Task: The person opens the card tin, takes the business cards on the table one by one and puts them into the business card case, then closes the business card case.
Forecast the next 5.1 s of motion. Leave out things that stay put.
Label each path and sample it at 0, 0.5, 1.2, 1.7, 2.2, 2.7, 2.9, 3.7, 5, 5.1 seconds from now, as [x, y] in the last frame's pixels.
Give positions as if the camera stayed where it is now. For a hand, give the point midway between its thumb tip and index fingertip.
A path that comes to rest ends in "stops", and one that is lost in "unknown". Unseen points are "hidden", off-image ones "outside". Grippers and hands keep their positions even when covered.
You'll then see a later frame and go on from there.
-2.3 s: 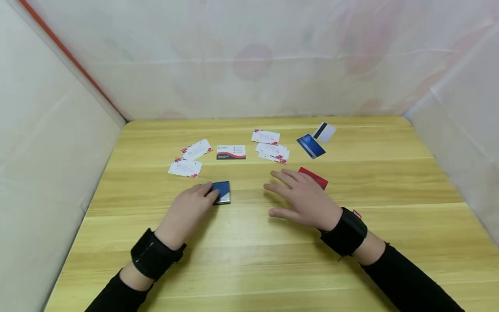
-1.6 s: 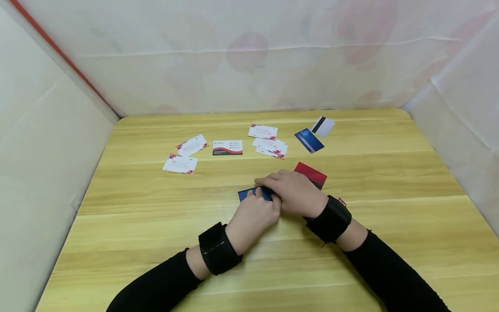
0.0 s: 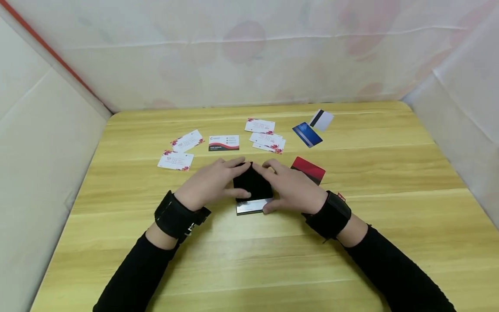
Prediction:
red VIP card: [308, 171] [308, 171] [299, 168] [291, 173] [288, 175] [288, 180] [288, 177] [270, 174] [277, 168] [276, 168]
left hand: [253, 181] [242, 196] [243, 197] [243, 197] [246, 203] stops
right hand: [260, 190] [263, 197] [293, 171] [288, 177] [289, 176] [289, 178] [290, 177] [280, 174] [279, 161] [276, 158]

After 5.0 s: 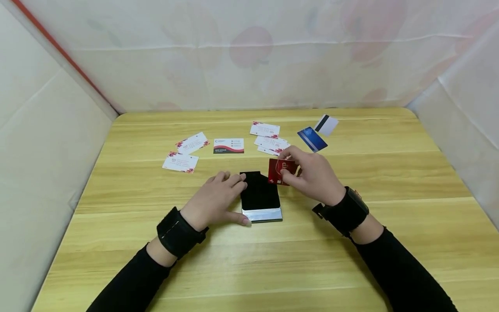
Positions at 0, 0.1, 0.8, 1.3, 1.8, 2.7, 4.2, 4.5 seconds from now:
red VIP card: [283, 172] [283, 172] [266, 186] [261, 193] [258, 203] stops
white floral business card: [273, 148] [273, 148] [273, 148] [273, 148] [273, 148] [273, 148] [282, 172] [291, 166]
white floral business card: [270, 141] [270, 141] [270, 141] [270, 141] [270, 141] [270, 141] [279, 163] [280, 167]
right hand: [285, 165] [282, 162] [271, 180] [268, 189] [266, 199] [267, 202] [292, 177] [300, 167]

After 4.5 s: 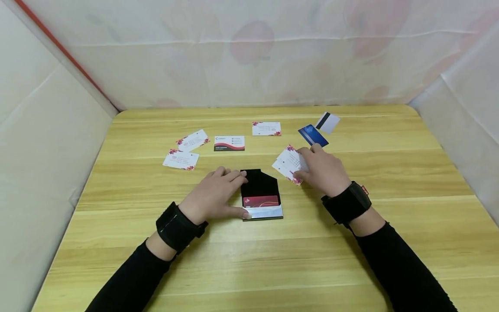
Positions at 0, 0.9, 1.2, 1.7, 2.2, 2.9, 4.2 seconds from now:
white floral business card: [292, 164] [285, 165] [284, 160] [280, 166] [263, 184] [260, 200] [261, 202]
white floral business card: [281, 166] [291, 165] stops
right hand: [301, 165] [294, 159] [290, 155] [285, 156] [275, 181] [270, 197] [268, 199]

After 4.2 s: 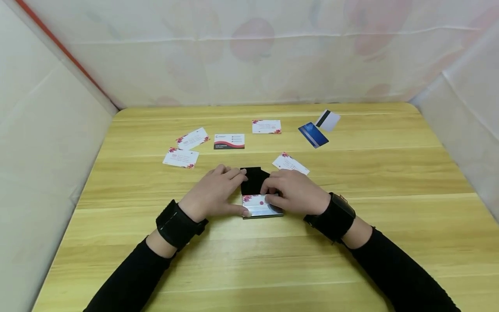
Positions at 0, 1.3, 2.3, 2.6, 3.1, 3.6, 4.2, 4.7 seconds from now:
white floral business card: [291, 165] [287, 164] [272, 176] [261, 188] [257, 194] [258, 198] stops
right hand: [268, 198] [294, 163] [281, 170] [270, 181] [266, 186] [267, 194] stops

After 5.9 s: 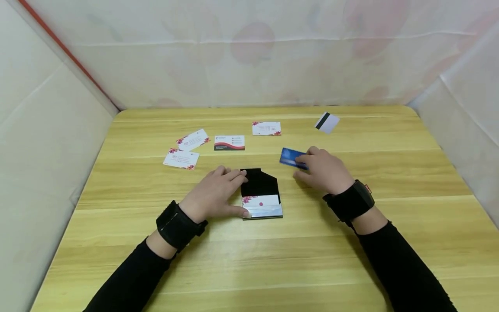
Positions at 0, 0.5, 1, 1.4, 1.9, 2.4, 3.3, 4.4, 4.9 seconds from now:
blue VIP card: [295, 159] [289, 172] [289, 167] [274, 182] [274, 189] [269, 189] [259, 196] [259, 201] [259, 200]
right hand: [299, 169] [294, 172] [297, 172] [283, 187] [278, 195] [273, 185] [266, 191] [265, 200] [266, 200]

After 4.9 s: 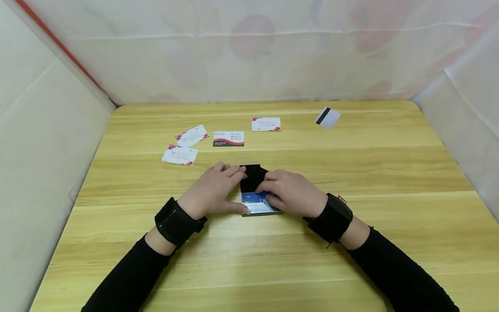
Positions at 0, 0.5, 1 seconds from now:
right hand: [265, 197] [274, 181] [318, 135]

